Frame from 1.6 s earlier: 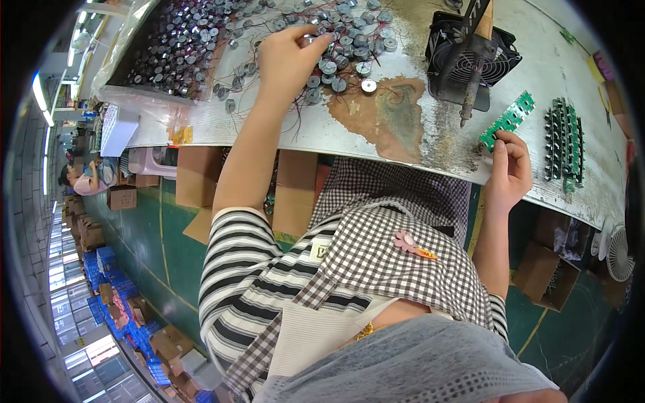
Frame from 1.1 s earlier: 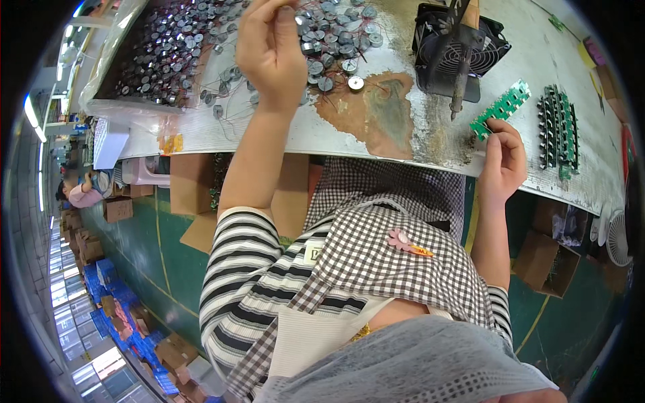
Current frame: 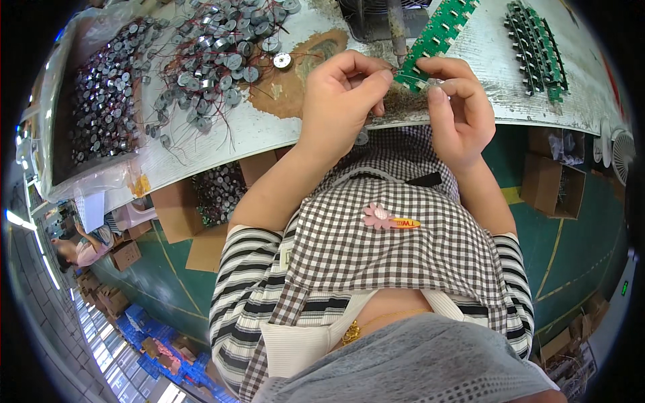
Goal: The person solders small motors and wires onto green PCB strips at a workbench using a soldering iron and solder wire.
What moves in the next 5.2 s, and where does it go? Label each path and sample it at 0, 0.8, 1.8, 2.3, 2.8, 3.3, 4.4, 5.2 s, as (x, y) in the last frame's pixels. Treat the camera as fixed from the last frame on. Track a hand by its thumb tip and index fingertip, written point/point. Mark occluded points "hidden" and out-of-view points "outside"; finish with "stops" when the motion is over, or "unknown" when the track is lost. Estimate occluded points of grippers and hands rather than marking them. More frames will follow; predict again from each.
green PCB strip: (436, 42) (438, 45) (434, 48) (436, 49) (439, 45) (444, 61) (435, 62) (434, 57)
thin solder wire: (423, 83) (425, 85) (420, 84) (415, 87) (416, 81) (437, 78) (427, 75) (417, 76)
small round motor with wires: (361, 136) (363, 138) (359, 134) hidden hidden hidden (344, 35) (344, 35)
small round motor with wires: hidden hidden hidden hidden hidden hidden (248, 20) (352, 140)
left hand: (388, 73)/(387, 74) (392, 77)/(391, 77) (395, 84)/(391, 80) (397, 81)/(392, 78) (394, 77)/(389, 73) (392, 83)/(387, 73) (226, 4)/(229, 8) (360, 76)/(372, 66)
right hand: (431, 88)/(439, 87) (430, 90)/(439, 91) (424, 93)/(435, 94) (423, 94)/(435, 96) (424, 89)/(434, 90) (447, 86)/(447, 86) (437, 80)/(439, 83) (427, 84)/(433, 83)

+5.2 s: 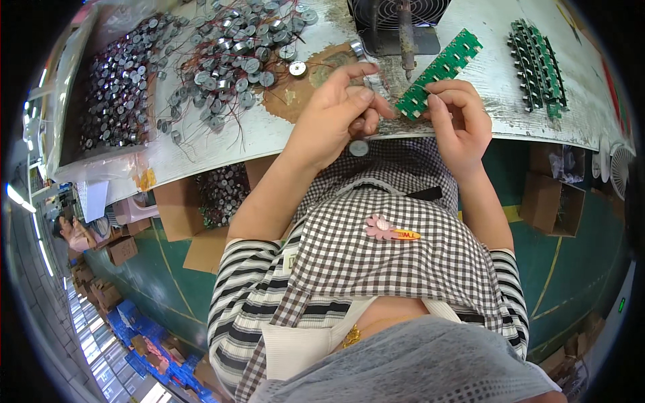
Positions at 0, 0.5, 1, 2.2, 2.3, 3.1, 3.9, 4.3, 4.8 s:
green PCB strip: (439, 74) (435, 73) (438, 71) (437, 70) (437, 71) (438, 67) (437, 67) (437, 74) (427, 84)
small round motor with wires: (359, 148) hidden hidden hidden hidden hidden (368, 91) (373, 101) (342, 58)
left hand: (370, 88)/(382, 80) (389, 100)/(385, 98) (381, 79)/(381, 89) (396, 98)/(389, 95) (397, 98)/(389, 93) (399, 92)/(393, 91) (398, 80)/(391, 82) (399, 89)/(391, 92) outside

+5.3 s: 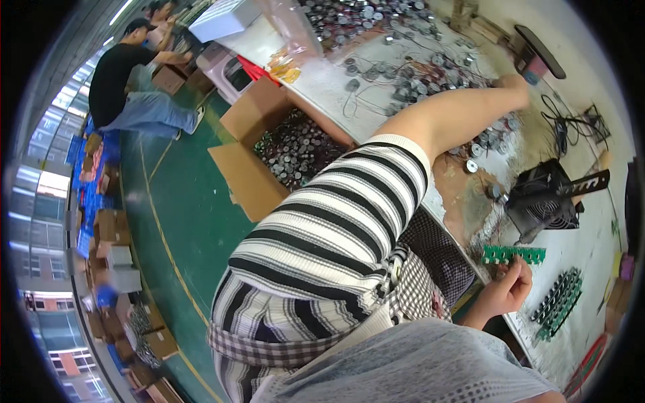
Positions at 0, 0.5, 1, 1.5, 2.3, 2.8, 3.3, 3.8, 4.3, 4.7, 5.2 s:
small round motor with wires: hidden hidden hidden hidden hidden hidden (476, 218) (484, 217) (474, 222) (480, 216) (481, 233)
left hand: (519, 99)/(513, 90) (525, 67)/(526, 73) (489, 236)/(479, 245) (491, 233)/(489, 232) (496, 238)/(493, 233) (494, 241)/(490, 239) (502, 238)/(497, 235) (507, 235)/(499, 234) (499, 241)/(496, 240) (501, 241)/(499, 238) (495, 250)/(494, 246)
right hand: (518, 266)/(517, 266) (518, 265)/(516, 265) (518, 267)/(516, 267) (513, 263)/(513, 263) (510, 262)/(508, 261) (503, 265)/(504, 269) (505, 262)/(506, 267) (509, 260)/(513, 263) (504, 263)/(507, 266) (507, 258)/(510, 262) (508, 266)/(511, 268)

